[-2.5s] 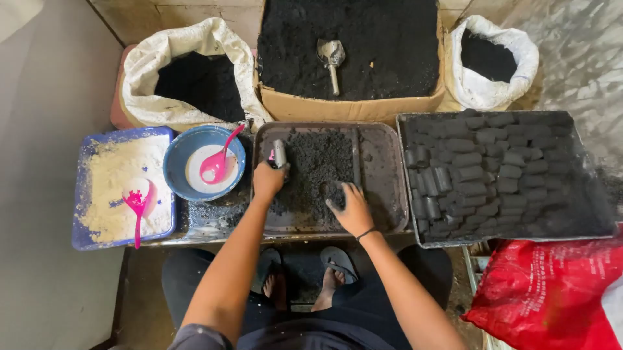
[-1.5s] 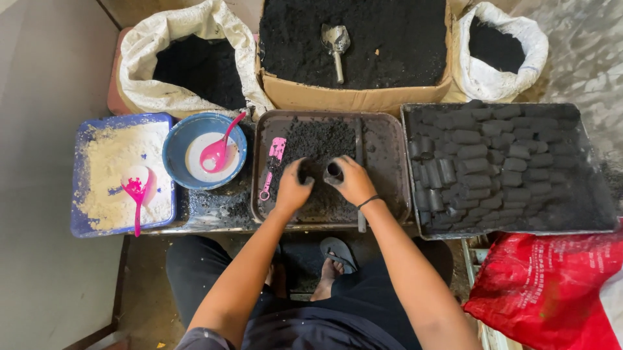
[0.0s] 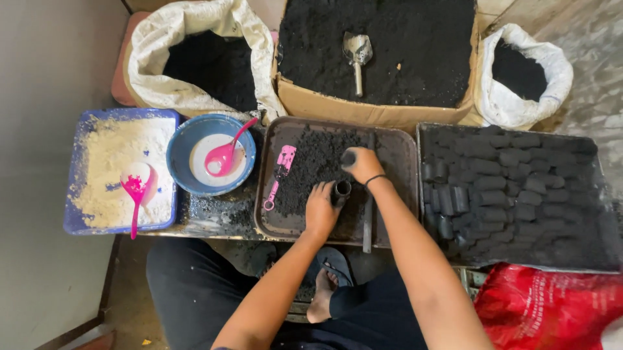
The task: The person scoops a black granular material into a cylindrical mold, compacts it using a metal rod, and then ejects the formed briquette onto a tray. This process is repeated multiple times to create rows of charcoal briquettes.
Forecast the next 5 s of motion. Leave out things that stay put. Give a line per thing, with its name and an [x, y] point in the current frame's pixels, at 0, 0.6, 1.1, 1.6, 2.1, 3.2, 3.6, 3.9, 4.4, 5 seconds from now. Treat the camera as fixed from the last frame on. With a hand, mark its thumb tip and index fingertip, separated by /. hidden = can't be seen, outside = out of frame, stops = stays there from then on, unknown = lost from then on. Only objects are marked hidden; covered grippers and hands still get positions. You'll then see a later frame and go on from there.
left hand: [343, 201]/[334, 184] [343, 200]/[333, 186] [342, 201]/[336, 184] [343, 205]/[328, 174] [345, 198]/[342, 180] [341, 197]/[340, 180] [343, 203]/[335, 177] [345, 203]/[334, 180] [313, 189]/[301, 169] [299, 185]/[306, 181]
right hand: [342, 165]/[343, 157] [345, 193]/[343, 166] [355, 180]/[349, 165] [347, 206]/[343, 173] [356, 180]/[357, 165] [355, 196]/[344, 176] [354, 181]/[355, 169] [350, 189]/[347, 170] [357, 199]/[361, 178] [338, 207]/[349, 180]

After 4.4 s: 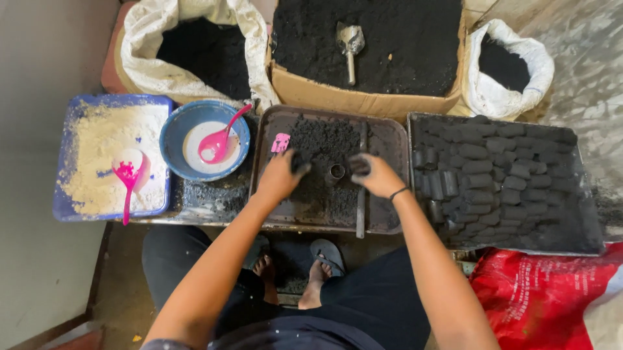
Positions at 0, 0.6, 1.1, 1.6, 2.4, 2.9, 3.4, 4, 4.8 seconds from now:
left hand: [306, 172]/[294, 154] [292, 172]/[299, 168] [339, 162]/[337, 161] [297, 185]/[298, 159] [314, 165]/[312, 156] [335, 160]/[333, 157] [309, 190]/[304, 157] [320, 165]/[316, 157] [316, 178]/[311, 173]
right hand: [350, 179]/[353, 160] [331, 190]/[342, 164] [331, 182]/[339, 169] [333, 183]/[339, 169] [334, 182]/[338, 170] [332, 183]/[338, 171] [333, 183]/[339, 167] [331, 186]/[338, 171] [340, 173]/[342, 167]

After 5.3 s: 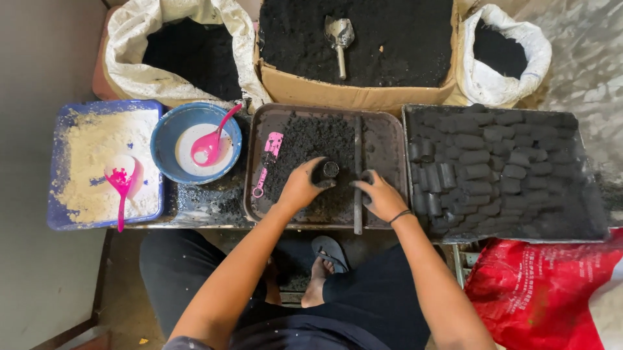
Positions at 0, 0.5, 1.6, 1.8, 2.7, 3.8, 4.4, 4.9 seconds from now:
long gray metal rod: [358, 175] [358, 175] [374, 128] [367, 133] [348, 142] [367, 143] [356, 150] [353, 145]
right hand: [369, 203]/[357, 187] [365, 202]/[357, 199] [379, 116]/[380, 91] [368, 122]/[364, 104] [328, 129]/[334, 143] [348, 130]/[350, 150] [330, 139]/[339, 160] [324, 139]/[337, 152]

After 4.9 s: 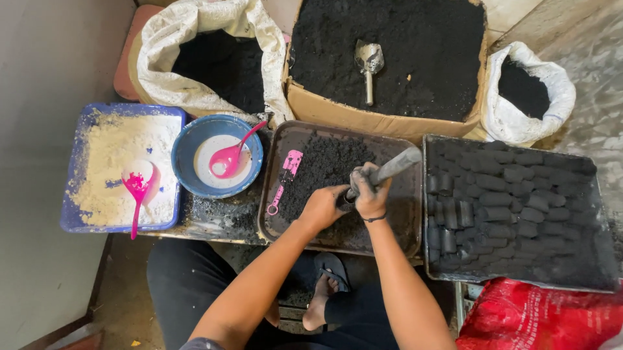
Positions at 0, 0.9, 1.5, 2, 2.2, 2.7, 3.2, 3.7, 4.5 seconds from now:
long gray metal rod: [380, 177] [410, 190] [392, 186] [390, 186] [387, 185] [410, 188] [399, 189] [408, 191] [394, 181]
right hand: [354, 171]/[365, 185] [387, 177]/[393, 197] [370, 175]/[373, 195] [365, 175]/[372, 193] [362, 174]/[369, 192] [386, 177]/[391, 197] [377, 179]/[381, 197] [385, 176]/[388, 197] [369, 166]/[375, 187]

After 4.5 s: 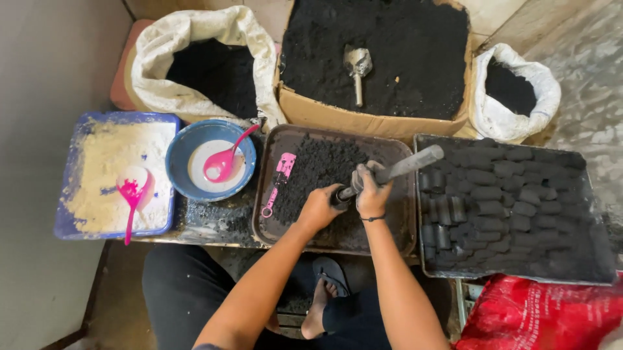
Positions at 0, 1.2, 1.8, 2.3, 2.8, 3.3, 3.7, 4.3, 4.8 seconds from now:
long gray metal rod: [385, 176] [398, 183] [375, 186] [375, 182] [372, 178] [394, 194] [378, 193] [370, 190] [378, 185]
right hand: [360, 162]/[367, 183] [375, 166]/[379, 190] [349, 175]/[358, 196] [347, 172]/[355, 190] [348, 169]/[355, 187] [369, 176]/[373, 197] [361, 177]/[358, 198] [348, 177]/[354, 196] [353, 175]/[360, 193]

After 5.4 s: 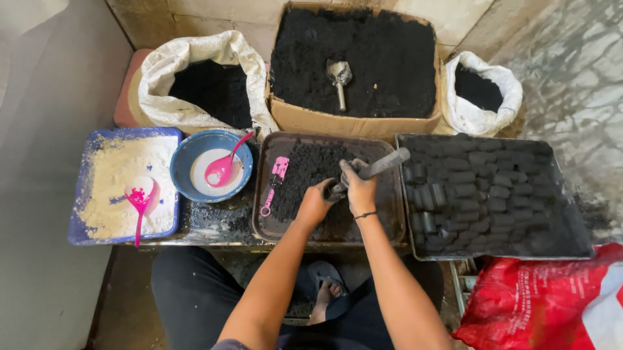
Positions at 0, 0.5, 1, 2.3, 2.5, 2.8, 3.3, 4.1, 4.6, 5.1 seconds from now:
long gray metal rod: [368, 172] [344, 183] [342, 177] [339, 164] [344, 163] [353, 161] [341, 167] [352, 154] [360, 159] [342, 160]
left hand: [337, 197]/[335, 181] [329, 197]/[329, 190] [328, 193]/[327, 197] [334, 196]/[331, 185] [337, 197]/[334, 184] [339, 195]/[336, 183] [334, 193]/[330, 188] [339, 196]/[335, 183] [338, 193]/[336, 181] [332, 193]/[330, 182]
right hand: [342, 160]/[349, 180] [324, 177]/[332, 190] [323, 171]/[333, 187] [323, 163]/[330, 176] [327, 163]/[335, 176] [333, 159]/[342, 171] [322, 166]/[330, 174] [330, 150]/[338, 167] [338, 156]/[346, 170] [324, 160]/[333, 172]

